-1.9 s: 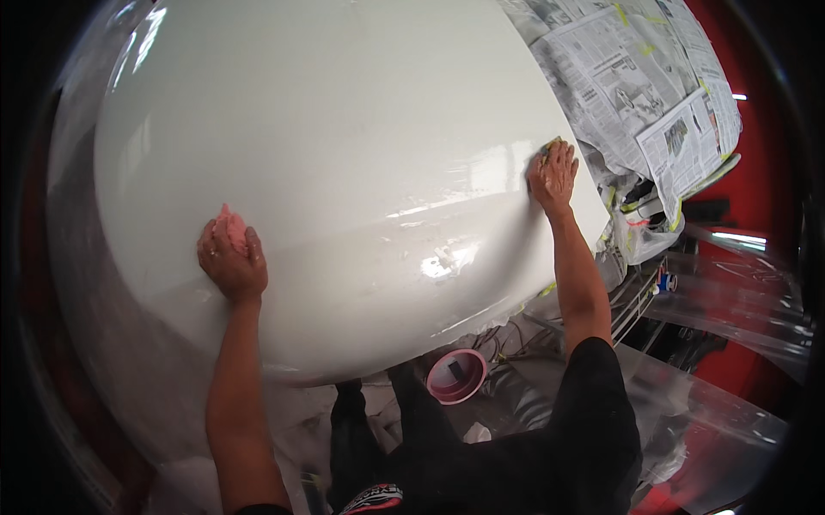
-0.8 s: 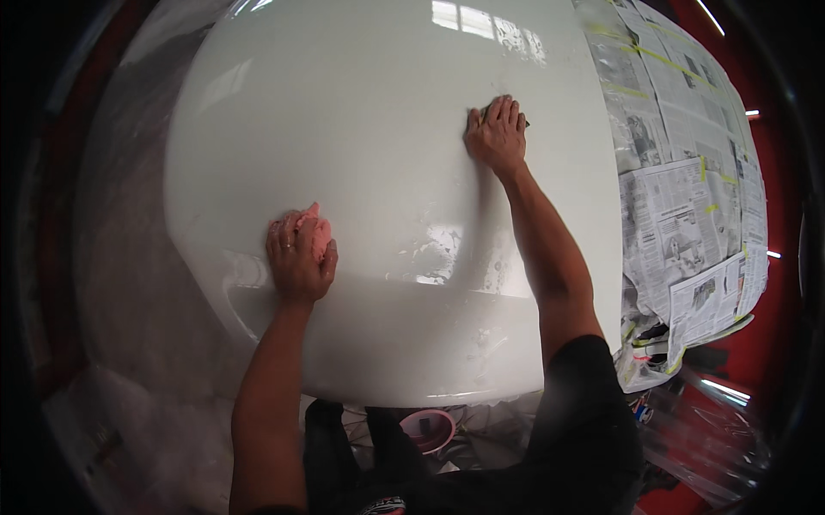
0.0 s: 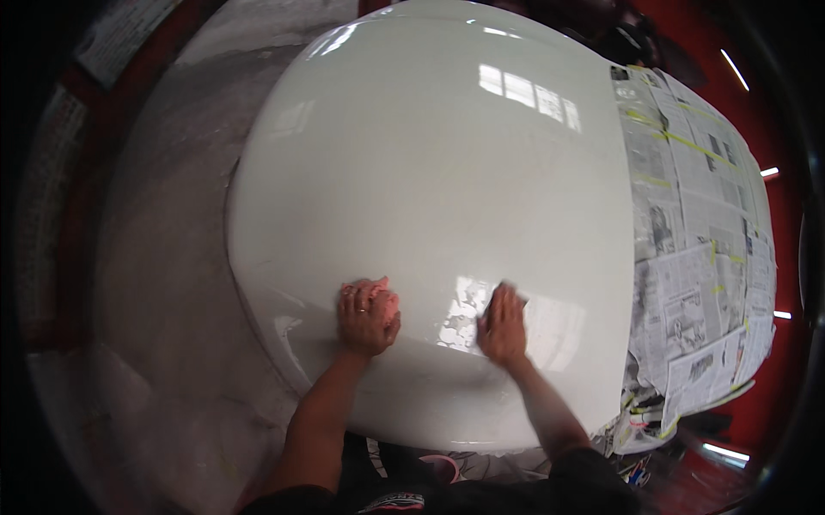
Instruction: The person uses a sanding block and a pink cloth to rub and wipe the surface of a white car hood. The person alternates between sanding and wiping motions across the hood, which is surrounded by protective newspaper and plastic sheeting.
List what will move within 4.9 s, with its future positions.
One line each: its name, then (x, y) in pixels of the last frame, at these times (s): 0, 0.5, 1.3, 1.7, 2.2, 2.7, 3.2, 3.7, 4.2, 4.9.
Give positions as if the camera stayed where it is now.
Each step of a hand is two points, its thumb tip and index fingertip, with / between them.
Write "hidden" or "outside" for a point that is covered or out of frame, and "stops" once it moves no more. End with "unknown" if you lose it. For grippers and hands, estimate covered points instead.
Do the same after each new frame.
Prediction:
pink cloth: (378, 301) (383, 303) (393, 304) (397, 304) (390, 306) (367, 133) (374, 94) (431, 318) (455, 383) (454, 391)
dark sanding block with yellow core: (507, 301) (487, 305) (502, 159) (522, 148) (510, 170) (481, 228) (494, 234) (485, 224) (512, 379) (473, 375)
left hand: (395, 313)/(385, 292) (402, 314)/(391, 293) (412, 312)/(405, 295) (414, 315)/(409, 296) (410, 315)/(402, 295) (382, 139)/(375, 120) (387, 93)/(376, 85) (444, 341)/(448, 316) (460, 379)/(460, 355) (481, 373)/(479, 340)
right hand: (481, 318)/(501, 289) (465, 322)/(482, 292) (483, 161)/(502, 143) (504, 149)/(523, 133) (490, 176)/(506, 154) (459, 241)/(478, 213) (469, 246)/(488, 219) (455, 228)/(477, 204) (531, 379)/(511, 375) (504, 367)/(509, 346)

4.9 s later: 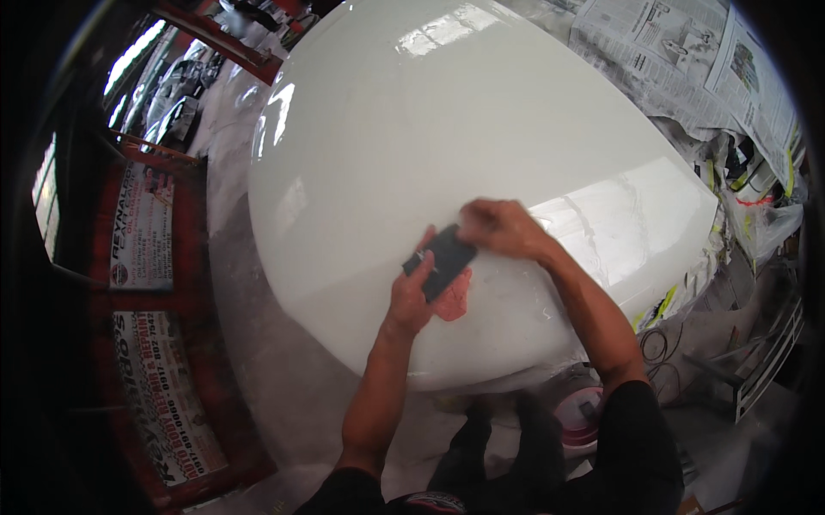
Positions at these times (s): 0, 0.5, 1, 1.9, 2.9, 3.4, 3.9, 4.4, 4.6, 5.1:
dark sanding block with yellow core: (441, 261) (445, 197) (388, 85) (365, 65) (370, 65) (363, 71) (401, 81) (423, 81) (439, 82) (424, 103)
left hand: (428, 251)/(428, 228) (463, 202)/(434, 172) (403, 78)/(378, 73) (388, 55)/(364, 57) (394, 59)/(370, 58) (380, 63)/(360, 62) (417, 79)/(395, 69) (438, 89)/(422, 68) (450, 95)/(443, 70) (440, 110)/(424, 88)
right hand: (465, 231)/(466, 211) (512, 115)/(531, 89) (509, 90)/(520, 67) (500, 92)/(512, 70) unknown

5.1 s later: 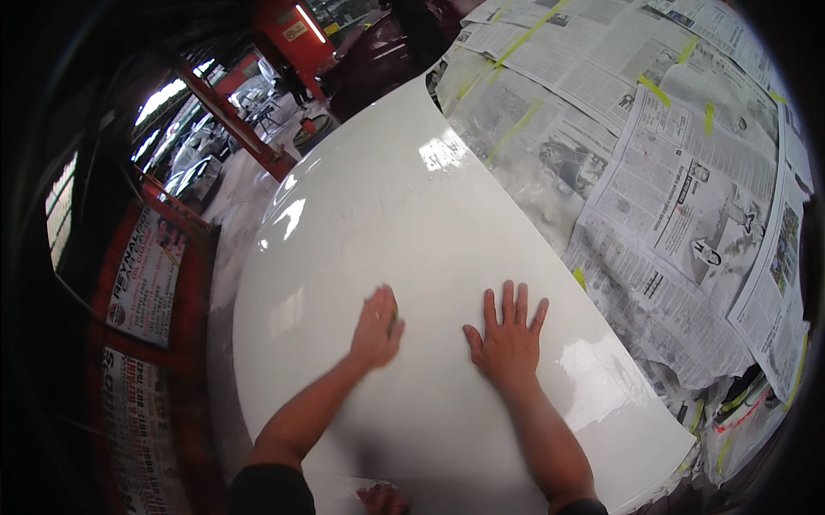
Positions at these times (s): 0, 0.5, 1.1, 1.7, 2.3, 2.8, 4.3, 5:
dark sanding block with yellow core: (385, 312) (334, 341) (317, 258) (350, 341) (365, 457) (368, 430) (364, 414) (305, 268)
left hand: (401, 322)/(388, 291) (350, 340)/(329, 324) (332, 259)/(314, 248) (368, 347)/(348, 322) (387, 455)/(356, 435) (387, 430)/(360, 408) (386, 428)/(363, 399) (319, 260)/(300, 256)

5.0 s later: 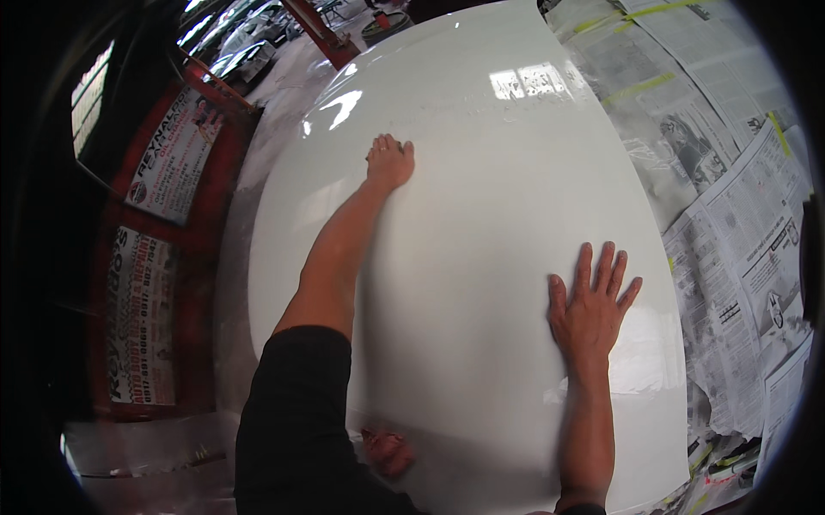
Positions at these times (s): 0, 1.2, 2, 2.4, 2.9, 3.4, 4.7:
pink cloth: (387, 452) (387, 452) (387, 452) (387, 452) (412, 429) (387, 391) (344, 365)
dark sanding block with yellow core: (388, 151) (469, 198) (457, 464) (430, 507) outside (582, 462) (567, 439)
left hand: (408, 145)/(385, 136) (494, 205)/(475, 171) (458, 480)/(471, 452) (420, 503)/(427, 482) (427, 435)/(421, 420) (409, 399)/(402, 387) (352, 376)/(344, 356)
right hand: (560, 275)/(592, 245) (586, 266)/(616, 238) (488, 462)/(520, 440) (437, 508)/(447, 499) outside (547, 452)/(584, 440) (533, 422)/(576, 422)

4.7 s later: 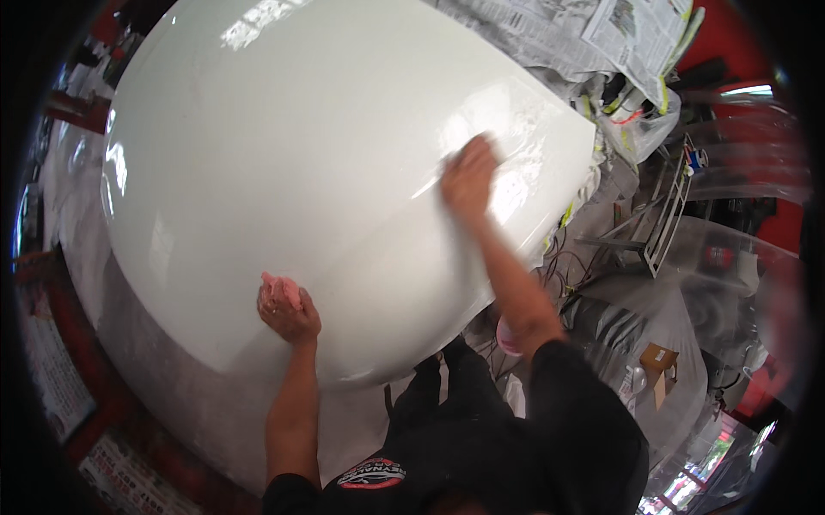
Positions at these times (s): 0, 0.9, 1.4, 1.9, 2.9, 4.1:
dark sanding block with yellow core: (474, 156) (413, 203) (393, 245) (484, 160) (440, 220) (494, 223)
right hand: (441, 168)/(466, 143) (410, 203)/(429, 174) (395, 247)/(395, 212) (458, 191)/(468, 160) (434, 223)/(450, 193) (471, 233)/(487, 206)

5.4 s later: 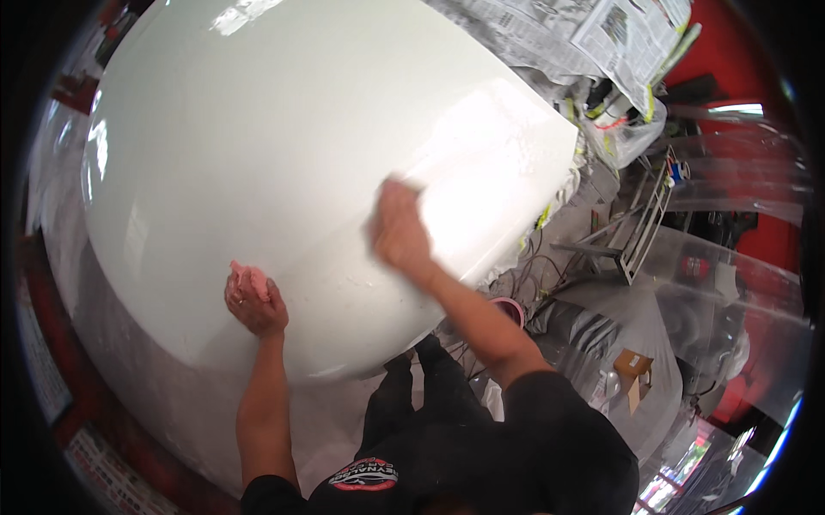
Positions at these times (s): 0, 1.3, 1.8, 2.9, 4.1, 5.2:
pink cloth: (250, 282) (248, 280) (245, 279) (356, 220) (360, 222) (352, 223)
dark sanding block with yellow core: (397, 197) (390, 239) (441, 294) (496, 250) (561, 173) (490, 208)
left hand: (269, 279)/(249, 267) (264, 278)/(244, 267) (259, 274)/(239, 266) (366, 235)/(367, 207) (372, 239)/(370, 211) (367, 243)/(368, 214)
right hand: (404, 196)/(420, 167) (399, 242)/(409, 210) (424, 286)/(462, 285) (484, 238)/(509, 239) (525, 172)/(553, 166) (474, 207)/(497, 176)

